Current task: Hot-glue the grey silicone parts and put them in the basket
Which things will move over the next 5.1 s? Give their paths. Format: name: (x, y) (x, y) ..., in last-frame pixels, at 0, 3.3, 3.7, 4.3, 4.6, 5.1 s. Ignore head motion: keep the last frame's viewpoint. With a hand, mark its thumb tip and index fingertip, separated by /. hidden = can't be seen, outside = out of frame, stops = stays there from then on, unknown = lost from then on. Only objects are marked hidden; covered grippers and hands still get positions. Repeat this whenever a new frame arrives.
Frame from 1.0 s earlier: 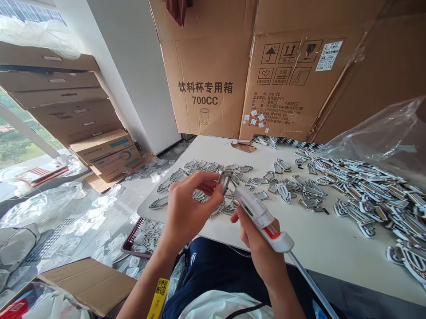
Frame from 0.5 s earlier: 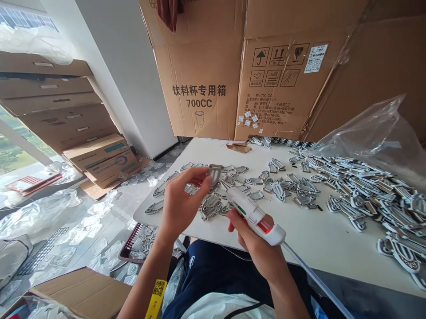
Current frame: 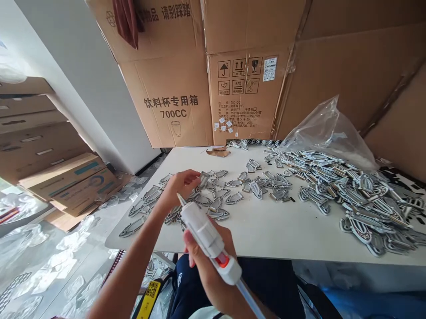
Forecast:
grey silicone part: hidden (182, 191) (181, 190) (161, 182) (171, 186) (187, 200)
left hand: (202, 181)/(202, 179) (181, 199)/(177, 197) (177, 195)/(176, 195) (170, 186)/(164, 174) (181, 190)/(174, 185) (194, 196)/(186, 194)

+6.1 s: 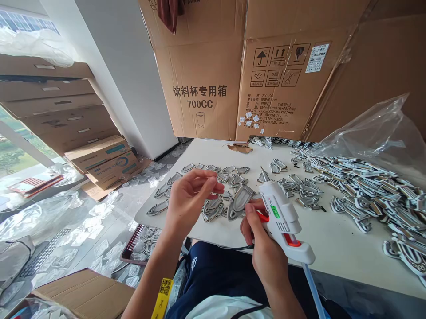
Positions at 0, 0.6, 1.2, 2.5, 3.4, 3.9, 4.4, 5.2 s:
white hot glue gun: (281, 215) (264, 219) (254, 217) (256, 218) (255, 218) (257, 225) (257, 225) (238, 226)
grey silicone part: (240, 200) (227, 193) (221, 192) (221, 193) (210, 187) (210, 183) (208, 174) hidden
left hand: (222, 177)/(217, 180) (230, 189)/(225, 190) (223, 188)/(218, 184) (223, 189)/(218, 186) (215, 187)/(217, 188) (209, 180)/(207, 175) (211, 172)/(208, 168) (257, 177)/(259, 180)
right hand: (247, 202)/(245, 208) (236, 207)/(235, 214) (230, 211)/(230, 222) (231, 212)/(232, 226) (234, 211)/(238, 225) (233, 214)/(243, 227) (230, 216)/(235, 225) (218, 232)/(232, 222)

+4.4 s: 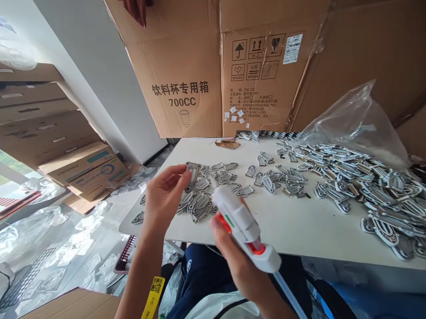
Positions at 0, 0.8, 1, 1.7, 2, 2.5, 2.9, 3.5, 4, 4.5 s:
white hot glue gun: (241, 223) (222, 226) (226, 223) (252, 214) (260, 205) (259, 202) (246, 208) (236, 214) stops
grey silicone part: (250, 171) (250, 171) (250, 171) (242, 165) (237, 161) (216, 185) (203, 181) (201, 180) (201, 181) (197, 179)
left hand: (193, 173)/(191, 169) (244, 173)/(247, 175) (246, 176)/(250, 179) unknown
right hand: (213, 218)/(220, 226) (201, 235)/(215, 223) (204, 227)/(217, 220) (228, 209)/(234, 215) (239, 198)/(237, 212) (232, 197)/(230, 203) (221, 203)/(222, 216) (213, 208)/(215, 228) (216, 208)/(223, 227) unknown

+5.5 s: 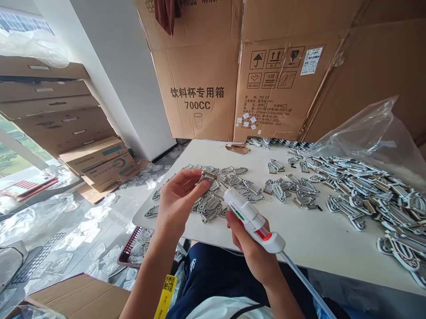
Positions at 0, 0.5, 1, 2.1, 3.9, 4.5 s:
white hot glue gun: (250, 218) (247, 216) (248, 217) (248, 215) hidden (270, 210)
grey silicone part: hidden hidden hidden hidden (267, 178) (237, 169)
left hand: (211, 180)/(203, 175) (216, 185)/(210, 178) (214, 185)/(208, 178) (213, 186)/(208, 179) (268, 187)/(274, 179) (235, 172)/(233, 165)

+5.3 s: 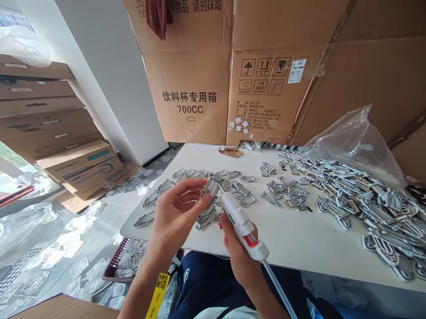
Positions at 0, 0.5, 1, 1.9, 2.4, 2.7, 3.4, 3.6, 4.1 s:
white hot glue gun: (240, 222) (242, 223) (244, 224) (248, 215) (257, 226) (252, 226) (239, 226) (240, 226) (243, 228)
grey silicone part: (211, 188) (213, 190) (214, 192) (207, 190) (203, 180) (202, 185) (208, 186) (208, 187) (209, 189)
left hand: (213, 194)/(209, 184) (215, 196)/(211, 186) (216, 197)/(212, 186) (208, 190)/(213, 183) (210, 185)/(208, 177) (207, 184)/(198, 183) (211, 190)/(201, 188) (213, 192)/(201, 190) (214, 195)/(201, 193)
right hand: (223, 210)/(224, 230) (223, 212)/(223, 231) (225, 212)/(228, 232) (227, 211)/(236, 224) (232, 220)/(238, 221) unknown

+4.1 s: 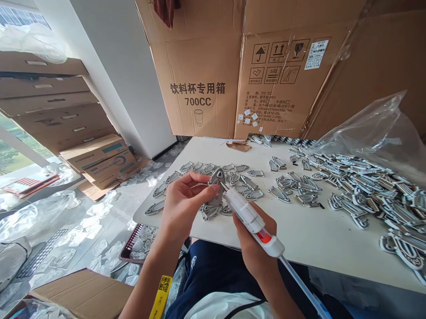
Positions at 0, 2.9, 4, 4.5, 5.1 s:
white hot glue gun: (250, 220) (281, 213) (258, 217) (261, 222) (262, 214)
grey silicone part: (279, 194) (288, 180) (239, 180) (234, 183) (227, 179)
left hand: (221, 185)/(209, 184) (273, 186)/(270, 186) (233, 186)/(228, 186) (233, 189)/(229, 190) (220, 186)/(225, 184)
right hand: (234, 211)/(244, 229) (260, 200)/(254, 216) (238, 206)/(245, 225) (239, 208)/(245, 227) (239, 206)/(249, 216)

